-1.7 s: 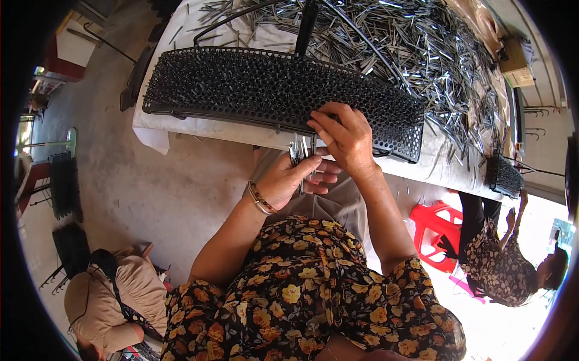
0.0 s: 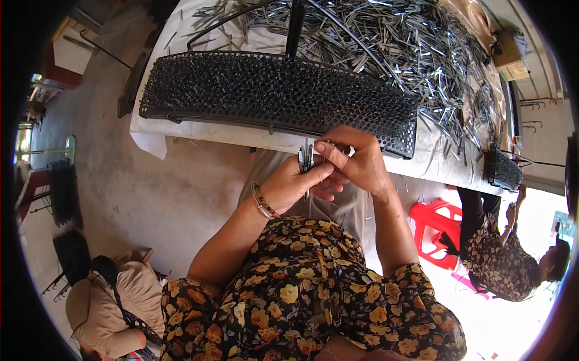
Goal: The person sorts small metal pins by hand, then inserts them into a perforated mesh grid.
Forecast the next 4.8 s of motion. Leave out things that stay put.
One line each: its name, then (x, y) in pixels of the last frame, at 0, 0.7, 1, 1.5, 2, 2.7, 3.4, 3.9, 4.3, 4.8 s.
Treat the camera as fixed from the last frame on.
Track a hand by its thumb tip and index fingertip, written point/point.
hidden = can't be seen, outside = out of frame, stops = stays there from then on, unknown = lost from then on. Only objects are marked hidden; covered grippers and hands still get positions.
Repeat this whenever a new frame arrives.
bunch of flat metal pins: (306, 161) (316, 169) (316, 163) (322, 152) (326, 155) (320, 153) (321, 154) stops
flat metal pin: hidden hidden hidden (342, 151) (354, 113) (345, 106) hidden hidden hidden hidden
right hand: (325, 142)/(326, 135) (343, 111)/(347, 104) (346, 126)/(350, 114) (351, 139)/(347, 136) (361, 108)/(363, 101) (347, 115)/(350, 103) (351, 120)/(351, 106) (343, 148)/(340, 147) (369, 115)/(371, 110) (366, 116)/(369, 108)

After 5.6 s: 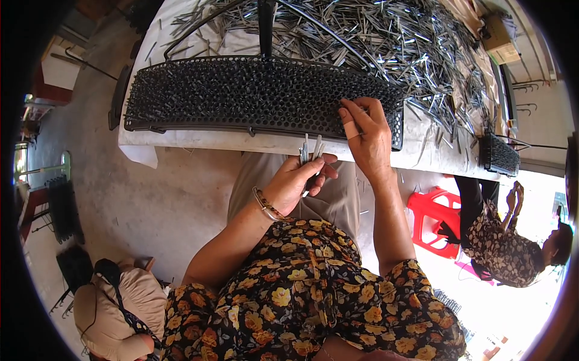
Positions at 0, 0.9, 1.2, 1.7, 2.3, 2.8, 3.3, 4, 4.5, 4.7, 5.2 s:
bunch of flat metal pins: (310, 155) (311, 152) (309, 154) (309, 151) (321, 154) (323, 156) (324, 150) (325, 158) stops
few flat metal pins: hidden hidden hidden hidden (341, 143) (341, 150) (366, 119) (357, 108) (358, 113) (357, 114) hidden
left hand: (322, 159)/(335, 161) (324, 156)/(338, 158) (319, 158)/(334, 160) (318, 154)/(333, 155) (335, 161)/(347, 163) (336, 159)/(341, 167) (339, 153)/(351, 156) (335, 162)/(348, 158) (332, 162)/(343, 159) stops
right hand: (346, 113)/(347, 102) (343, 120)/(345, 118) (348, 115)/(351, 109) (338, 121)/(343, 116) (356, 127)/(351, 126) (351, 141)/(348, 140) (380, 113)/(379, 106) (369, 102)/(369, 96) (372, 109)/(374, 104) (363, 112)/(365, 106) (357, 117)/(359, 109)

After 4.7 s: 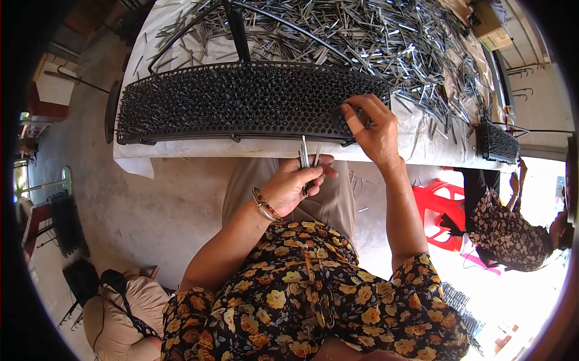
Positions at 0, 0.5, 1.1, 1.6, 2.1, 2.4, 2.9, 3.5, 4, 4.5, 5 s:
bunch of flat metal pins: (307, 159) (309, 159) (310, 155) (319, 153) (323, 155) (323, 154) (328, 155) (328, 151) (332, 148) (323, 145) (327, 151)
few flat metal pins: hidden hidden hidden hidden hidden hidden hidden hidden (346, 145) (345, 143) (364, 115)
left hand: (320, 165)/(333, 161) (320, 167)/(333, 160) (326, 163)/(341, 159) (333, 160)/(345, 162) (336, 163)/(346, 168) (334, 167)/(344, 169) (339, 166)/(349, 171) (334, 160)/(346, 166) (340, 156)/(353, 160) (334, 149)/(346, 156) (338, 160)/(348, 162)
right hand: (348, 109)/(350, 103) (342, 115)/(343, 107) (341, 139)/(336, 134) (348, 110)/(352, 102) (348, 108)/(351, 101) (348, 113)/(348, 103) (351, 110)/(353, 107) (341, 138)/(340, 129) (358, 131)/(352, 134) (356, 131)/(351, 134) (380, 107)/(380, 99)

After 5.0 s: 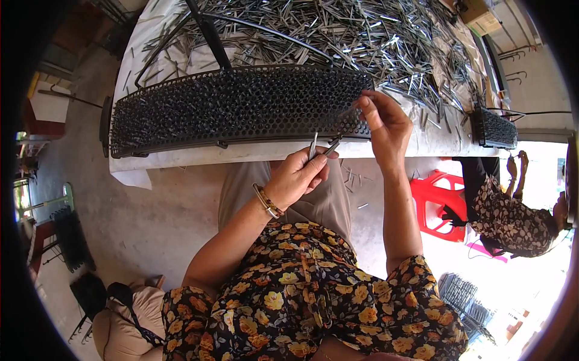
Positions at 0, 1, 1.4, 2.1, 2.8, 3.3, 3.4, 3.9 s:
flat metal pin: (331, 149) (328, 147) (350, 102) (347, 100) hidden hidden hidden hidden
left hand: (325, 160)/(336, 161) (324, 152)/(336, 149) (326, 158)/(338, 161) (320, 158)/(336, 163) (323, 141)/(337, 148) (318, 144)/(333, 148) (320, 145)/(333, 148) (321, 151)/(334, 152)
right hand: (364, 101)/(363, 94) (333, 140)/(332, 133) (361, 99)/(360, 92) (357, 102)/(354, 94) (355, 104)/(353, 94) stops

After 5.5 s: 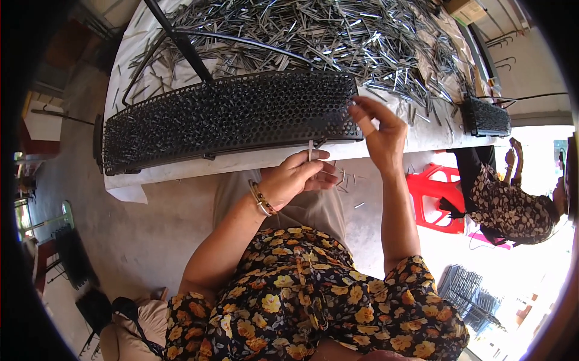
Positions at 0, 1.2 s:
left hand: (318, 162)/(331, 158) (331, 163)/(341, 155)
right hand: (355, 111)/(355, 103) (358, 100)/(360, 95)

